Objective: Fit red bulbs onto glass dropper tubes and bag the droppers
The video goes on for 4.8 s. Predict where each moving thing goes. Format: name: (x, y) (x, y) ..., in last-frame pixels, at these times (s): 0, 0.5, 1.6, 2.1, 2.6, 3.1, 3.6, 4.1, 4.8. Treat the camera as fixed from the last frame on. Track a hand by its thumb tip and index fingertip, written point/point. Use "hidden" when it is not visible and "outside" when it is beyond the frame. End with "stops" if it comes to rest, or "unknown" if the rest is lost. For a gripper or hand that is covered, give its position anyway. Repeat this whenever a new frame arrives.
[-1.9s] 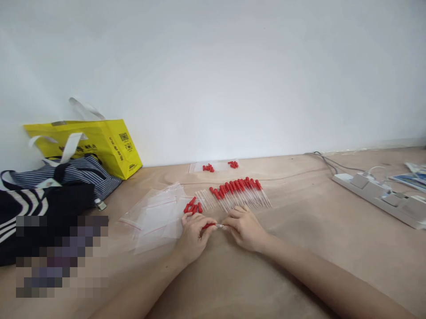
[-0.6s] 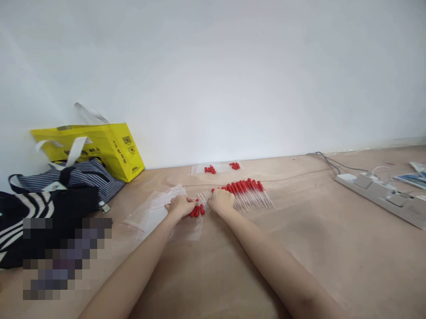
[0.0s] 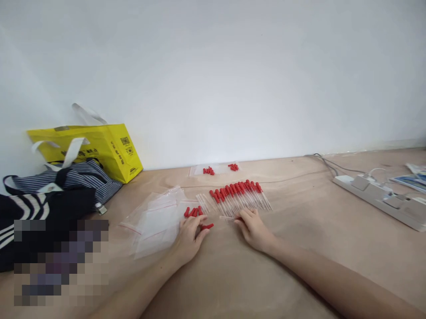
red rubber bulb: (208, 227) (212, 226) (215, 236) (212, 230) (212, 194) (210, 195) (208, 198) stops
glass dropper tube: (228, 218) (227, 222) (224, 236) (223, 231) hidden hidden hidden (216, 209) (216, 209)
red rubber bulb: hidden hidden hidden hidden hidden (197, 215) (197, 214) (213, 230) (213, 226)
left hand: (207, 227)/(210, 222) (213, 228)/(217, 227) (216, 237)/(219, 242) (213, 229)/(215, 220) (196, 219)/(195, 210) (200, 218)/(202, 214) (199, 216)/(200, 216) (205, 230)/(213, 227) (213, 227)/(216, 229)
right hand: (238, 219)/(234, 223) (240, 230)/(226, 222) (238, 239)/(225, 238) (228, 231)/(225, 232) (215, 205)/(215, 202) (210, 203)/(212, 203) (210, 201)/(213, 203) (246, 226)/(236, 227) (236, 231)/(224, 225)

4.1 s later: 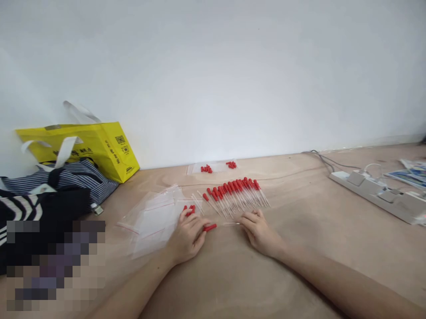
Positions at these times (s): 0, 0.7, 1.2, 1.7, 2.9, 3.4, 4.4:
red rubber bulb: (210, 228) (211, 224) (211, 222) (212, 231) (214, 197) hidden hidden
glass dropper tube: (230, 224) (224, 223) (222, 223) (223, 229) hidden hidden hidden
left hand: (203, 228)/(211, 225) (211, 225)/(214, 227) (211, 224)/(215, 224) (214, 231)/(217, 234) (191, 217)/(188, 206) (190, 215)/(190, 210) (184, 209)/(186, 207)
right hand: (244, 224)/(234, 225) (234, 229)/(221, 223) (231, 230)/(221, 226) (239, 233)/(224, 232) (216, 203)/(217, 203) (213, 202)/(216, 201) (209, 204)/(212, 208)

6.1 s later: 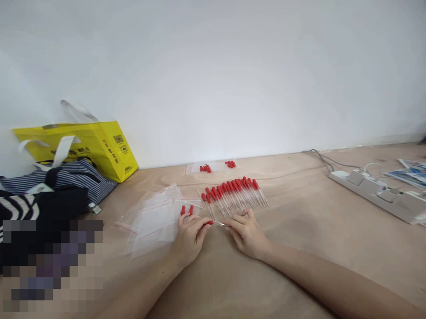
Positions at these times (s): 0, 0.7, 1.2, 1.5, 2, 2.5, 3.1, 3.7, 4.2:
red rubber bulb: (183, 210) (183, 210) (183, 210) (183, 210) (184, 212) (186, 206) (204, 219) (208, 223) (208, 227)
glass dropper tube: hidden hidden hidden hidden hidden hidden (232, 223) (224, 223) (219, 228)
left hand: (209, 224)/(213, 224) (212, 231)/(214, 235) (209, 225)/(216, 228) (194, 213)/(191, 203) (192, 213)/(190, 210) (185, 209)/(185, 208) (200, 221)/(207, 218) (209, 225)/(212, 224) (210, 227)/(213, 230)
right hand: (229, 226)/(221, 226) (233, 232)/(220, 232) (221, 230)/(220, 232) (217, 207)/(218, 212) (208, 201)/(211, 200) (198, 201)/(202, 200) (244, 225)/(235, 225) (232, 226)/(226, 227) (229, 229)/(224, 232)

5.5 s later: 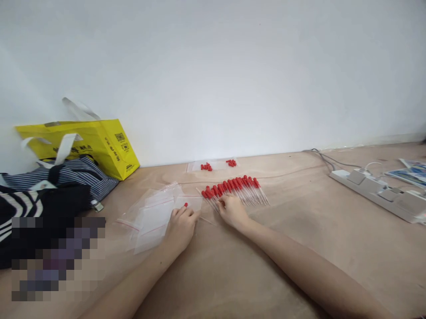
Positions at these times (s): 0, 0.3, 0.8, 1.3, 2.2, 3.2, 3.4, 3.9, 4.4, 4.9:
red rubber bulb: (216, 199) (210, 194) (196, 199) stops
red rubber bulb: (186, 206) (186, 206) (186, 206) (186, 206) hidden (211, 216) (211, 218) (210, 221) (212, 224) (199, 206)
glass dropper tube: hidden hidden hidden hidden (225, 219) (224, 215) (222, 217) (219, 221) (221, 223) (213, 217)
left hand: (195, 219)/(200, 219) (199, 207)/(201, 211) (192, 191)/(198, 191) (189, 191)/(192, 193) (201, 210)/(199, 202) (212, 220)/(215, 219) (212, 221)/(215, 220) (212, 221)/(215, 223) (215, 223)/(217, 224) (207, 211)/(201, 205)
right hand: (219, 203)/(218, 206) (214, 197)/(215, 195) (216, 205)/(218, 208) (233, 216)/(235, 221) (232, 220)/(226, 222) (229, 218)/(224, 220) (228, 219)/(223, 221) (229, 224)/(224, 227) (225, 224)/(219, 225) (220, 225)/(223, 233)

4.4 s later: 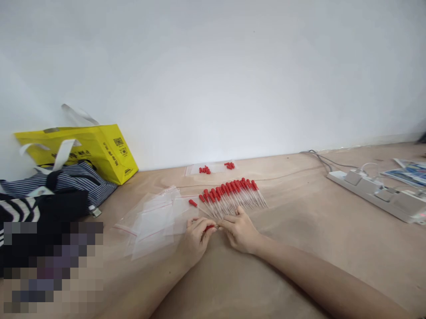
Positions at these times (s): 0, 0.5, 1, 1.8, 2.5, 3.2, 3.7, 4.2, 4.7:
red rubber bulb: (193, 203) (193, 203) (189, 203) (196, 195) stops
red rubber bulb: (210, 228) (198, 210) (192, 202) (199, 195) hidden hidden hidden hidden hidden
glass dropper tube: (219, 227) (211, 221) (203, 213) (205, 207) hidden hidden hidden hidden hidden
clear zip bag: (186, 215) (186, 215) (186, 215) (186, 206) (187, 194) (218, 234) (231, 238) (231, 246) (234, 249)
left hand: (213, 227)/(216, 228) (206, 214)/(200, 208) (198, 205)/(190, 198) (183, 199)/(181, 193) (181, 190)/(182, 182) (206, 234)/(196, 224) (219, 235)/(208, 218) (217, 234)/(213, 222) (215, 243)/(218, 227)
right hand: (224, 228)/(218, 229) (219, 229)/(222, 237) (226, 227)/(224, 232) (224, 230)/(223, 234) (224, 230)/(223, 235) (224, 224)/(222, 217) (232, 229)/(228, 219) (228, 276)/(221, 220) (230, 276)/(220, 224)

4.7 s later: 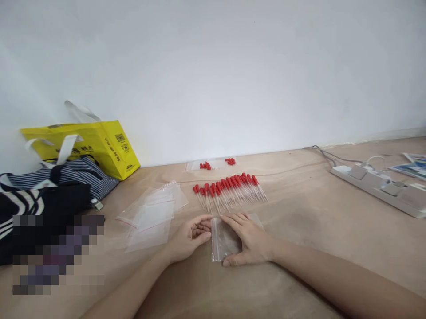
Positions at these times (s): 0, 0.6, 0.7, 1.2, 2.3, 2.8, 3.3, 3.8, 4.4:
clear zip bag: (228, 237) (228, 238) (229, 238) (230, 237) (230, 228) (231, 230) (231, 231) (231, 231) (232, 235)
small bunch of red-bulb droppers: hidden hidden hidden hidden (201, 195) (204, 189) (190, 188) (198, 223) (222, 241)
left hand: (212, 235)/(216, 220) (215, 236)/(214, 219) (216, 234)/(211, 225) (218, 245)/(230, 235) (201, 221)/(214, 215) (208, 192)/(203, 190) (196, 189)/(191, 179) (203, 221)/(199, 219) (216, 241)/(228, 234)
right hand: (227, 268)/(219, 218) (227, 266)/(218, 218) (227, 265)/(218, 219) (233, 271)/(220, 219) (231, 248)/(222, 215) (230, 262)/(222, 218) (230, 260)/(222, 219) (231, 260)/(222, 219) (236, 266)/(222, 219)

